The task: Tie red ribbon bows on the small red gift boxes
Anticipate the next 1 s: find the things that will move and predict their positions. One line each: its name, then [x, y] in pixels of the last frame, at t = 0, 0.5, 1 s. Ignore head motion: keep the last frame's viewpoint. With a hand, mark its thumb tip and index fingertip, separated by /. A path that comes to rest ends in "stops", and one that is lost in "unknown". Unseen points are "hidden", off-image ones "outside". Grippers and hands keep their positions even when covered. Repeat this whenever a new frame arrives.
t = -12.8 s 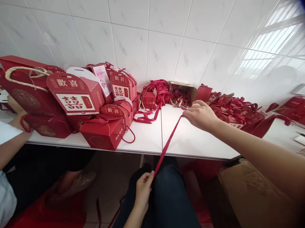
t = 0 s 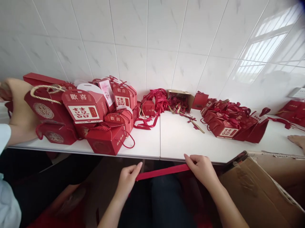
long red ribbon: [163, 172] [171, 179] [188, 194]
left hand: [143, 164]/[135, 178] [137, 165]/[131, 177] [158, 210]/[151, 217]
right hand: [184, 155]/[197, 167] [206, 180]/[214, 199] [235, 177]/[224, 175]

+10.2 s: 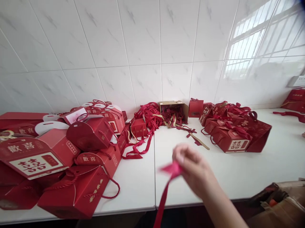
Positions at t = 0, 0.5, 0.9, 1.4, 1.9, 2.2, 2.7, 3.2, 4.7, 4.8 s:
long red ribbon: [163, 199] [159, 173] [159, 173] [159, 176] [159, 181] [160, 181] stops
small red gift box: [139, 128] [140, 124] [151, 125] [155, 132] [154, 133] [156, 133] [157, 134] [157, 134] [154, 134] [154, 134]
right hand: [173, 157]/[168, 157] [165, 137]/[164, 136] [167, 134]/[168, 132] [167, 131]/[168, 131] [169, 132]/[171, 131] [170, 130]/[172, 128] [172, 134]/[167, 130] [173, 135]/[168, 131] [169, 140]/[166, 136] [169, 140]/[166, 136]

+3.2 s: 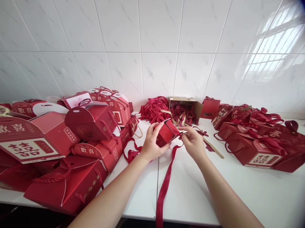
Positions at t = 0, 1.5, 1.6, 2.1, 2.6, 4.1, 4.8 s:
long red ribbon: [164, 186] [164, 187] [164, 187] [165, 185] [166, 182] [183, 128] [179, 154]
small red gift box: [167, 133] [163, 132] [163, 132] [164, 133] [165, 133] [154, 130] [173, 135]
left hand: [169, 142]/[164, 123] [163, 141]/[161, 123] [162, 141]/[161, 123] unknown
right hand: [183, 135]/[178, 130] [177, 140]/[174, 135] [178, 141]/[174, 135] [176, 142]/[174, 137] [189, 128]/[191, 125] [235, 134]/[235, 123] [189, 132]/[189, 127]

